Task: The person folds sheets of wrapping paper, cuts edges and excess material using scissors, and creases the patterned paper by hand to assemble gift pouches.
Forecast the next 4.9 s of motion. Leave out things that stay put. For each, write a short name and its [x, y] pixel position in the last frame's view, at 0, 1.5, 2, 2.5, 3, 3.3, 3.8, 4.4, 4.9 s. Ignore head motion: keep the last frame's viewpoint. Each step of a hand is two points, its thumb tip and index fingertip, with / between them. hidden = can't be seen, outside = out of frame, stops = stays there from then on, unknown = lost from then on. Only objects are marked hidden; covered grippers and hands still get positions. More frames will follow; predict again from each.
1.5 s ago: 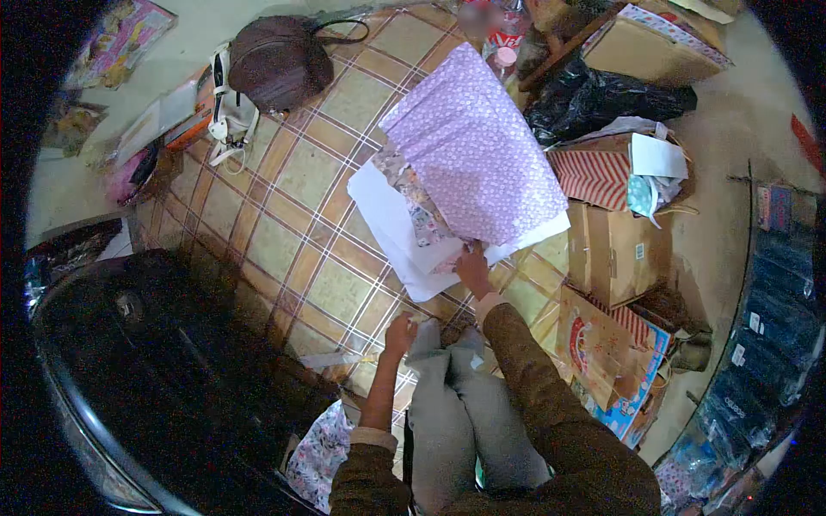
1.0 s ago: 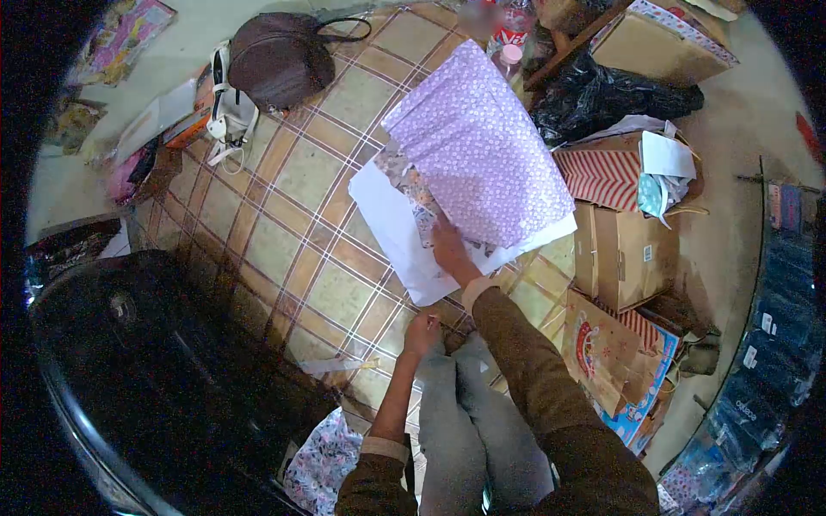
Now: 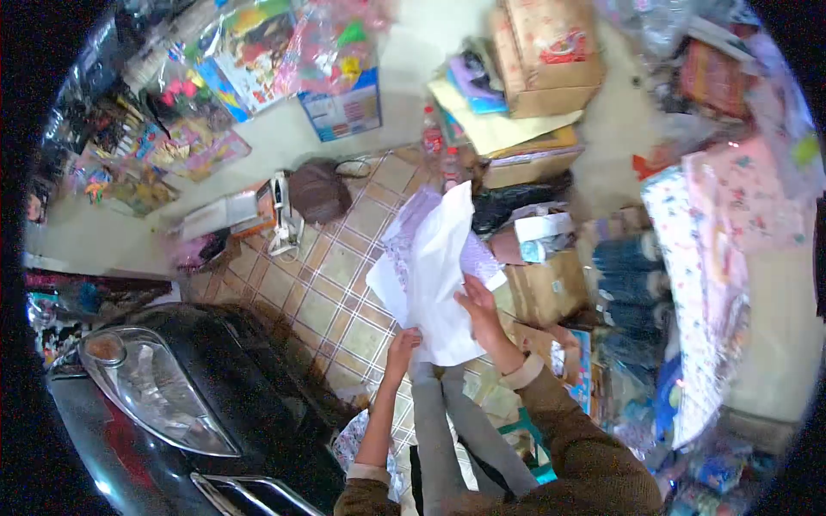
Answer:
grey floral wrapping paper with white back: [441, 277] [752, 389] [743, 377] [729, 395] [730, 384] [734, 391] [726, 382] [730, 382] [721, 398]
left hand: [413, 333]/[417, 330] [681, 435]/[678, 390] [696, 423]/[675, 382] [681, 418]/[680, 388] [674, 422]/[677, 399] [676, 431]/[674, 417] [674, 411]/[670, 386] [671, 410]/[668, 386] [661, 406]/[665, 390]
right hand: [456, 296]/[458, 279] [693, 482]/[728, 461] [738, 414]/[722, 416] [680, 468]/[702, 457] [688, 458]/[694, 442] [720, 439]/[709, 436] [730, 417]/[731, 407] [716, 439]/[722, 432] [675, 488]/[682, 478]

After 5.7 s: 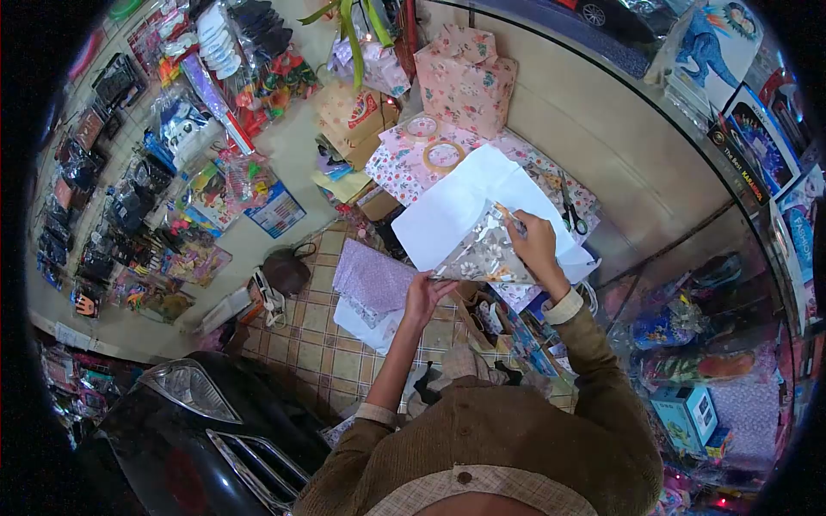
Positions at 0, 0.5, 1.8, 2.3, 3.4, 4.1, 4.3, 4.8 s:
left hand: [427, 266]/[441, 264] [436, 261]/[438, 262] [436, 262]/[444, 259] [425, 261]/[444, 257] [427, 265]/[442, 261] [454, 281]/[465, 290] [463, 277]/[470, 290] [441, 266]/[447, 275]
right hand: [508, 223]/[515, 217] [521, 223]/[528, 218] [529, 221]/[537, 220] [524, 218]/[540, 225] [492, 283]/[481, 286] [490, 283]/[485, 294] [492, 279]/[486, 289] [542, 275]/[531, 279]

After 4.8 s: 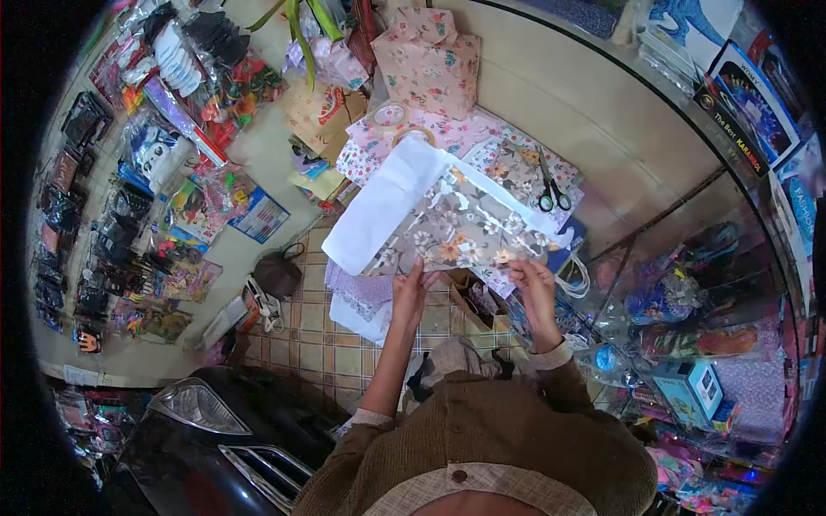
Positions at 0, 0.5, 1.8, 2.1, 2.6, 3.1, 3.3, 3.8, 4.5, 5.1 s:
grey floral wrapping paper with white back: [441, 217] [438, 205] [425, 203] [419, 203] [413, 198] [415, 197] [416, 200] [421, 203] [421, 204] [431, 213]
black-handled scissors: [551, 187] [551, 187] [565, 204] [513, 293] [469, 294] [466, 292] [468, 292] [471, 295] [468, 288] [472, 285]
left hand: [418, 259]/[425, 268] [382, 255]/[393, 242] [446, 260]/[427, 234] [439, 253]/[421, 228] [430, 248]/[408, 225] [433, 251]/[410, 226] [437, 251]/[412, 227] [427, 239]/[403, 219] [432, 247]/[412, 223] [416, 244]/[387, 242]
right hand: [524, 258]/[514, 262] [515, 262]/[505, 263] [570, 227]/[578, 213] [521, 327]/[508, 296] [473, 316]/[467, 306] [467, 312]/[461, 303] [471, 312]/[465, 304] [477, 320]/[472, 311] [469, 309]/[466, 301] [473, 303]/[471, 303]

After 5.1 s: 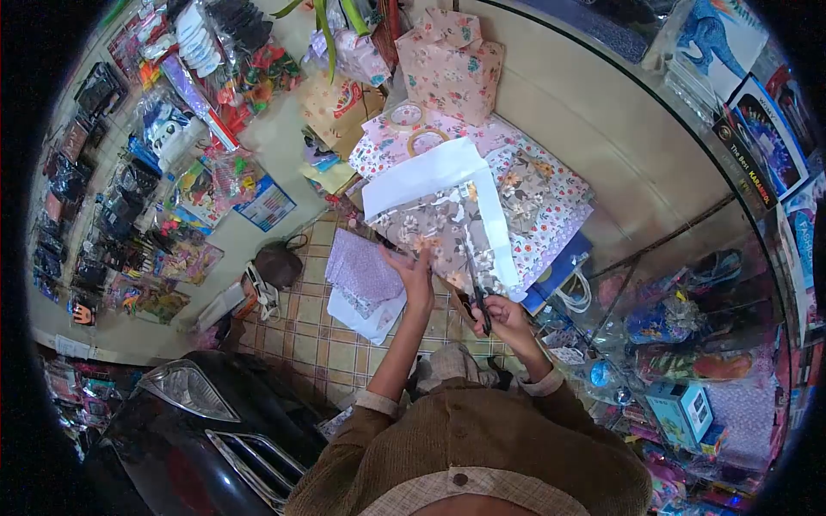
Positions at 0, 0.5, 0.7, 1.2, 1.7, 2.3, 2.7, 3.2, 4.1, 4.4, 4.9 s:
grey floral wrapping paper with white back: [441, 217] [438, 222] [437, 223] [439, 226] [444, 231] [445, 230] [449, 232] [418, 211] [429, 234] [432, 238] [437, 243]
black-handled scissors: [478, 293] [476, 283] [476, 282] [478, 277] [479, 271] [480, 269] [484, 272] [486, 324] [485, 288] [483, 289] [490, 294]
left hand: [425, 247]/[394, 242] [448, 258]/[438, 242] [449, 259]/[438, 244] [452, 263]/[442, 248] [455, 268]/[445, 253] [459, 271]/[449, 258] [456, 269]/[448, 258] [410, 250]/[403, 236] [398, 277]/[393, 252] [405, 279]/[401, 252] [411, 284]/[405, 256]
right hand: [477, 310]/[475, 310] [479, 300]/[475, 291] [474, 300]/[471, 293] [481, 298]/[477, 296] [484, 290]/[481, 288] [478, 286]/[489, 296] [481, 284]/[490, 263] [517, 350]/[486, 340] [497, 311]/[485, 295] [498, 313]/[486, 298] [498, 317]/[490, 308]

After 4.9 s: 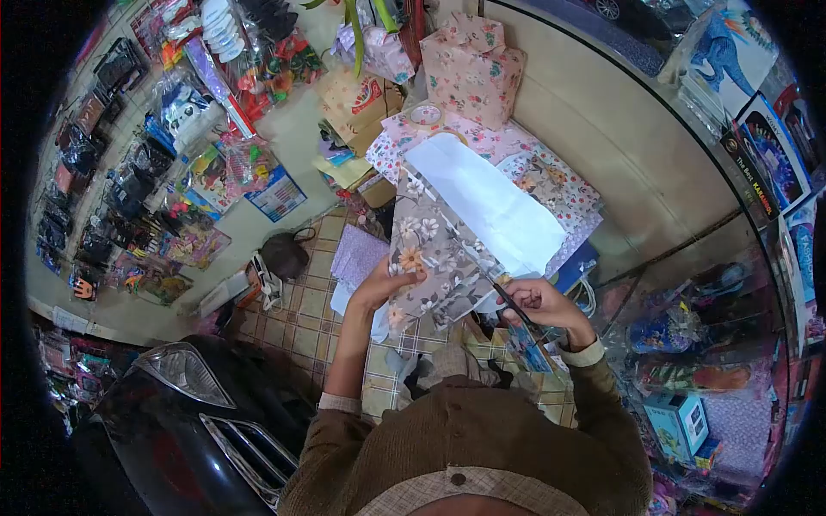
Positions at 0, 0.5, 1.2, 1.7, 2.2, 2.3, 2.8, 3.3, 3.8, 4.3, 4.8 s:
grey floral wrapping paper with white back: [452, 239] [455, 241] [455, 244] [456, 247] [457, 250] [457, 252] [459, 260] [460, 263] [459, 269] stops
black-handled scissors: [501, 292] [504, 297] [491, 292] [489, 291] [488, 291] [489, 291] [485, 286] [482, 288] stops
left hand: [424, 278]/[418, 250] [415, 252]/[413, 223] [424, 259]/[415, 219] unknown
right hand: [507, 315]/[500, 305] [510, 319]/[504, 309] [496, 313]/[491, 303] [494, 312]/[488, 303] [491, 311]/[488, 304] [492, 311]/[489, 304] [492, 310]/[484, 297] [487, 311]/[480, 307] [489, 315]/[483, 307] [481, 318]/[479, 306] [480, 313]/[478, 302]

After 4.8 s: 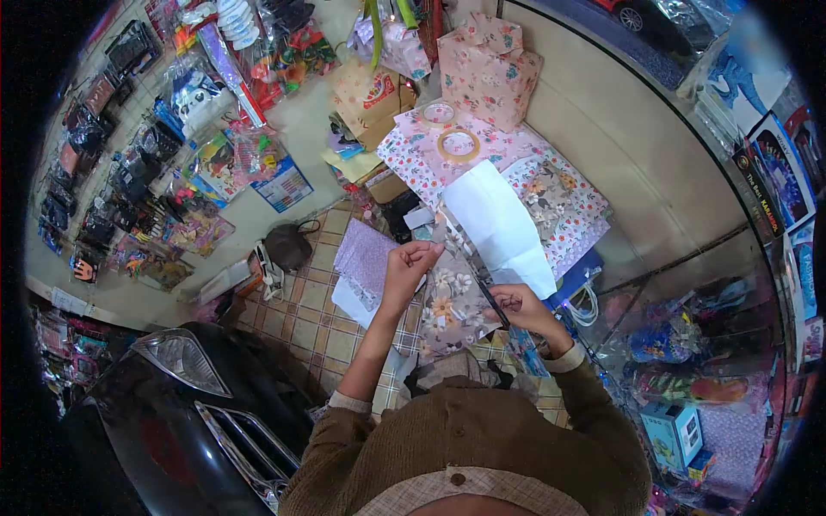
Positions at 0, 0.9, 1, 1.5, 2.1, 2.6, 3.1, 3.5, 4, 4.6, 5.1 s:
grey floral wrapping paper with white back: [465, 273] [467, 278] [467, 278] [469, 283] [473, 294] [469, 302] [443, 277] [397, 298] [303, 316] [287, 303] [295, 279]
black-handled scissors: [485, 292] [486, 288] [487, 287] [490, 283] [491, 276] [526, 245] [580, 224] [585, 236] stops
white-backed wrapping paper offcut: hidden hidden hidden hidden hidden [509, 238] [463, 193] [397, 214] [335, 281] [351, 239] [339, 239]
left hand: [440, 249]/[438, 257] [449, 257]/[448, 262] [447, 254]/[450, 256] [450, 250]/[464, 261] [464, 260]/[475, 272] [459, 257]/[470, 270] [396, 227]/[426, 225] [347, 255]/[374, 248] [269, 302]/[282, 294] [257, 292]/[269, 285] [261, 259]/[274, 253]
right hand: [486, 314]/[485, 303] [486, 312]/[484, 297] [485, 311]/[484, 298] [488, 305]/[487, 295] [491, 301]/[488, 289] [524, 264]/[518, 252] [589, 235]/[594, 219] [434, 262]/[450, 198] [351, 294]/[351, 291] [350, 242]/[359, 238] [324, 253]/[320, 264]

